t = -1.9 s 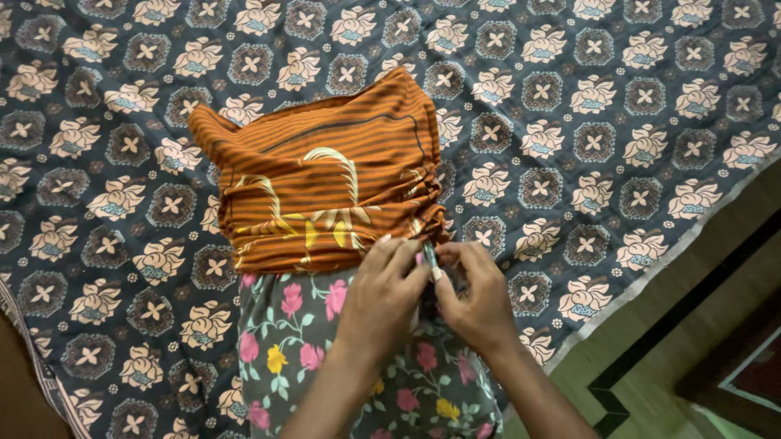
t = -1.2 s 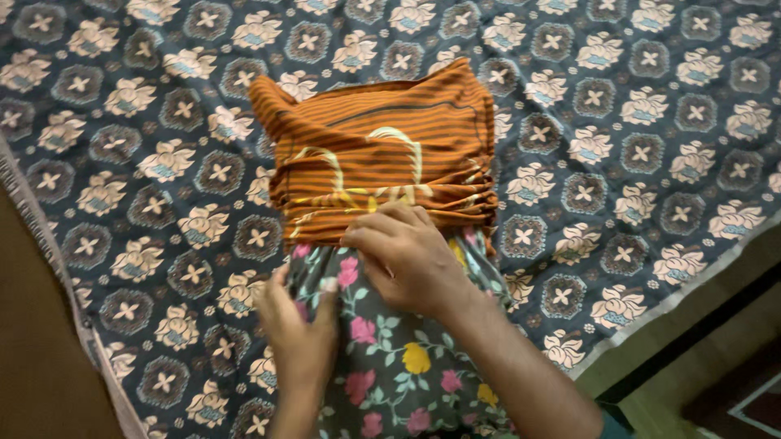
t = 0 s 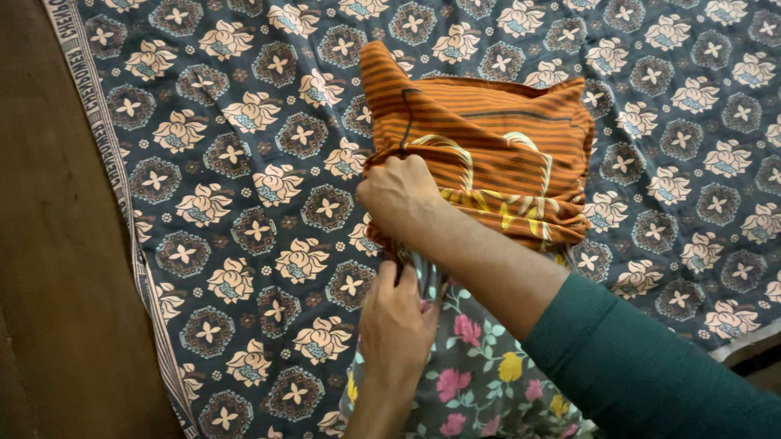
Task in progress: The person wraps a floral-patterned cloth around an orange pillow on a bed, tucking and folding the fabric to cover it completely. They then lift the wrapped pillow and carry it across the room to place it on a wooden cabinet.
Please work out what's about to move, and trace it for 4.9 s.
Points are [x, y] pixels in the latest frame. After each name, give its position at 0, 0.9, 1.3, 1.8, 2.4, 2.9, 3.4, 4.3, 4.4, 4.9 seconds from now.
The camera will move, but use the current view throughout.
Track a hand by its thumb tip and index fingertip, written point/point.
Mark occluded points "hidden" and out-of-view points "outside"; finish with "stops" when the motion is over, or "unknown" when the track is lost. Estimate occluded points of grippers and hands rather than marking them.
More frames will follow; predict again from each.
grey floral pillow: [464, 329] [482, 314] [477, 313] [470, 318] [479, 319] [508, 324] [455, 303] [465, 299] [467, 299] [484, 291]
orange striped pillowcase: [482, 161] [513, 129] [505, 138] [495, 156] [512, 163] [514, 165] [530, 159] stops
left hand: [437, 301]/[415, 280] [457, 313]/[449, 284] [446, 313]/[432, 292] [428, 290]/[391, 281] [430, 295]/[383, 249] [484, 275]/[478, 225] [604, 263]/[624, 237] [591, 231]/[590, 226] [590, 232]/[586, 226] [610, 216]/[609, 213]
right hand: [381, 210]/[384, 201] [427, 129]/[425, 138] [403, 162]/[407, 155] [428, 210]/[412, 190] [508, 242]/[498, 216] [557, 273]/[560, 262] [577, 274]/[586, 264] [583, 272]/[564, 267] [584, 272]/[565, 267] [600, 289]/[579, 277]

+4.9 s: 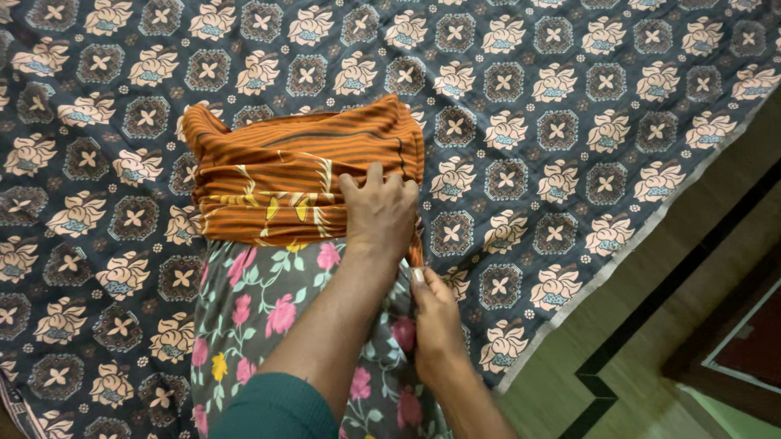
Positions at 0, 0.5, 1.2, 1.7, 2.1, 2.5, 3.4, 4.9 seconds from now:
grey floral pillow: [299, 320] [288, 318] [287, 320] [269, 325] [289, 351] [267, 340] [287, 352] [300, 340]
orange striped pillowcase: [307, 174] [311, 186] [310, 190] [295, 190] [286, 190] [274, 192] [301, 198] [302, 162]
left hand: [405, 199]/[405, 196] [412, 203]/[414, 200] [410, 211]/[412, 207] [377, 265]/[382, 246] [312, 278]/[319, 245] [216, 266]/[209, 244] [280, 295]/[227, 282] [302, 318]/[245, 305]
right hand: [415, 272]/[396, 267] [410, 319]/[388, 321] [395, 327]/[395, 337] [396, 262]/[401, 252] [335, 258]/[332, 239] [291, 251]/[269, 232] [213, 269]/[193, 236] [215, 191]/[220, 189]

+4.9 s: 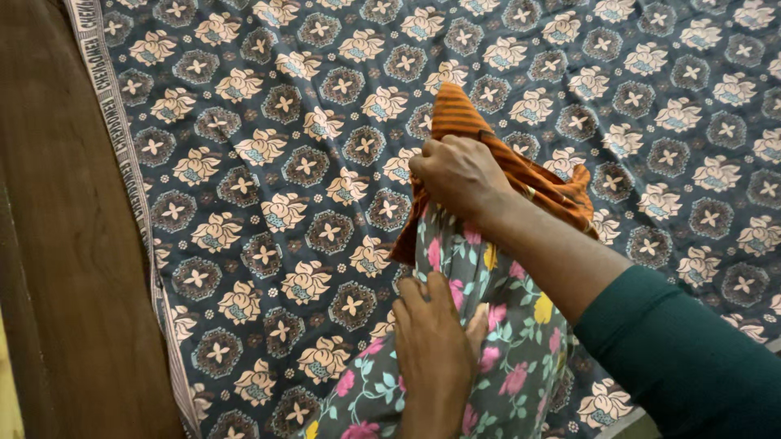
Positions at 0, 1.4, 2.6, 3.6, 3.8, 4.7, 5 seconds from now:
grey floral pillow: [482, 329] [485, 319] [499, 326] [472, 282] [472, 270] [474, 299] [476, 292]
orange striped pillowcase: [519, 173] [536, 208] [523, 196] [492, 172] [492, 168] [465, 80] [458, 89]
left hand: [483, 310]/[438, 280] [463, 323]/[405, 302] [462, 265]/[442, 234] [610, 208]/[607, 205] [616, 203]/[616, 177] outside [439, 132]/[402, 95]
right hand: [426, 173]/[428, 173] [504, 133]/[505, 124] [585, 291]/[586, 297] [584, 278]/[577, 284] [583, 284]/[584, 295] [584, 290]/[569, 286] [586, 295]/[567, 285]

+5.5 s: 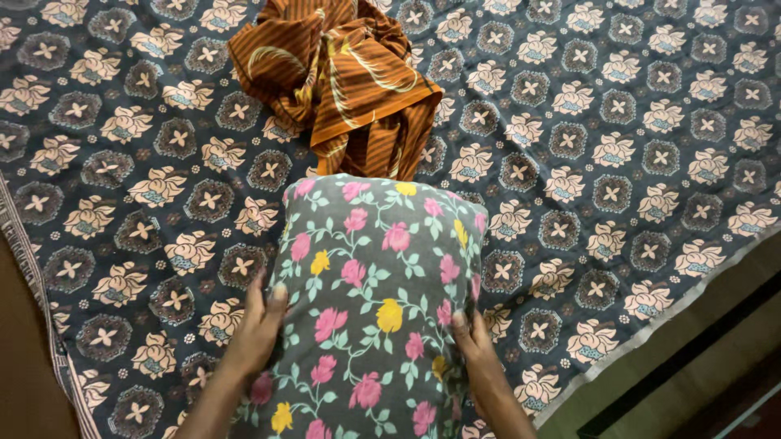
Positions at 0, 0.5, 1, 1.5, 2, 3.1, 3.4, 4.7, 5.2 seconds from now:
grey floral pillow: [370, 317] [367, 343] [366, 360] [367, 367] [375, 380] [398, 231] [381, 157] hidden hidden
left hand: [279, 287]/[262, 269] [293, 356]/[273, 313] [294, 381]/[276, 334] [298, 398]/[290, 352] [290, 419]/[286, 351] [98, 240]/[138, 103] [30, 110]/[93, 5] unknown
right hand: [458, 315]/[458, 305] [453, 365]/[458, 345] [453, 384]/[445, 372] [456, 394]/[439, 378] [479, 384]/[461, 364] [591, 203]/[568, 157] [590, 118]/[562, 82] unknown

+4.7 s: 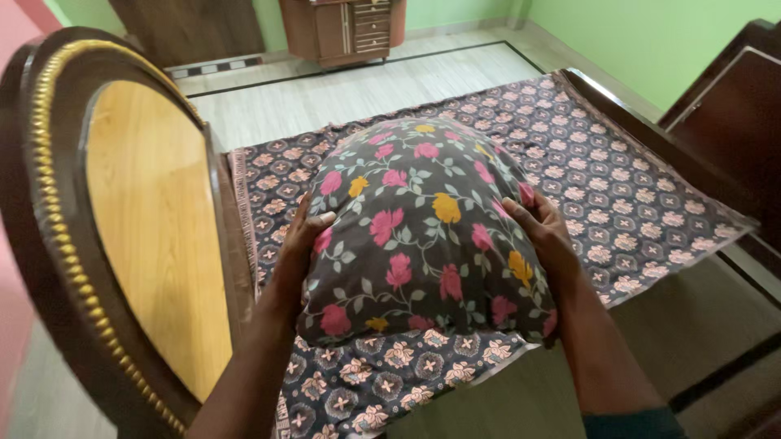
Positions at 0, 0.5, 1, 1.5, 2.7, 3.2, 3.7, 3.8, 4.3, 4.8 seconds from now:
grey floral pillow: [421, 229] [381, 269] [339, 278] [255, 303] [59, 306] [21, 271] outside outside [53, 246] [67, 244]
left hand: [329, 219]/[331, 185] [250, 277]/[255, 227] [187, 302]/[188, 232] [45, 353]/[76, 256] outside outside outside outside outside outside
right hand: [510, 203]/[504, 187] [484, 220]/[478, 193] [453, 225]/[449, 191] [390, 232]/[392, 188] [196, 225]/[205, 162] [162, 182]/[160, 137] [106, 161]/[113, 124] [96, 157]/[103, 118] [156, 169]/[164, 138] [148, 169]/[161, 145]

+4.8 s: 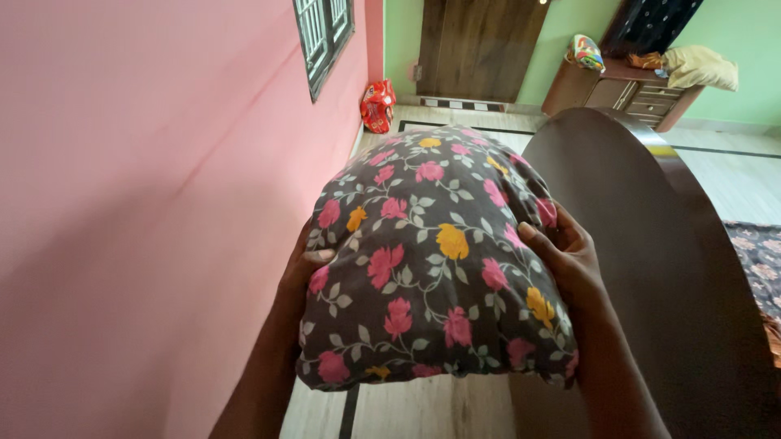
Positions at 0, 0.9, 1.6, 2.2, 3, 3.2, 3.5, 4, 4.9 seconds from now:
grey floral pillow: [433, 256] [417, 223] [399, 177] [415, 145] [434, 115] [438, 110] [447, 104] [459, 93] [488, 71]
left hand: [318, 250]/[328, 216] [321, 222]/[327, 191] [320, 172]/[328, 150] [349, 150]/[357, 125] [379, 124]/[384, 103] [383, 122]/[387, 103] [396, 112]/[400, 96] [413, 98]/[421, 86] [445, 75]/[454, 66]
right hand: [525, 227]/[522, 204] [499, 194]/[498, 177] [466, 153]/[471, 139] [470, 124]/[479, 114] [480, 91]/[488, 85] [484, 85]/[492, 80] [490, 79]/[498, 76] [499, 75]/[509, 72] [525, 49]/[534, 45]

